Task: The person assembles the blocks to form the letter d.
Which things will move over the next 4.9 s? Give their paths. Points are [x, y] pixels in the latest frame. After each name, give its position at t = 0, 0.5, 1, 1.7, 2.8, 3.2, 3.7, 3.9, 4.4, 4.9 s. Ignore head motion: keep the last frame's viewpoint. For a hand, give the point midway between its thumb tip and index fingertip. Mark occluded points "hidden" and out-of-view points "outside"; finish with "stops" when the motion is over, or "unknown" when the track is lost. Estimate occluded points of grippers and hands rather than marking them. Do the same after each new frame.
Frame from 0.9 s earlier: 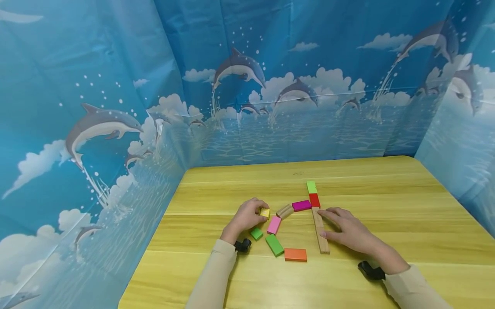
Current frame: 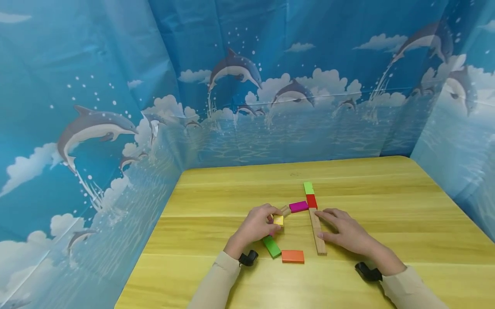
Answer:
small yellow square block: [278, 221] [293, 232] [304, 243] [309, 247] [309, 254] stops
left hand: [289, 221] [305, 234] [316, 244] [318, 254] [315, 257] [317, 260] [317, 260] [318, 258] [312, 243] [286, 230]

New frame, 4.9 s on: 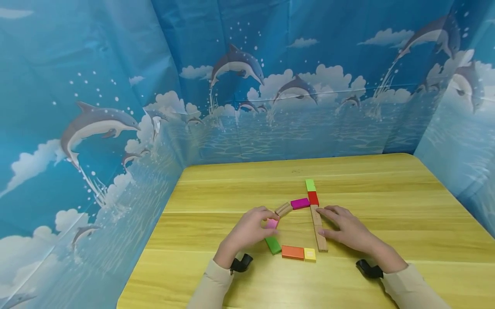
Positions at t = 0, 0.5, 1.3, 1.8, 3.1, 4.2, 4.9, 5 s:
small green square block: [255, 231] [255, 231] [255, 232] [262, 227] [321, 248] [326, 255] stops
left hand: [287, 227] [272, 229] [266, 233] [273, 229] [332, 251] [336, 259] [340, 259] [340, 259]

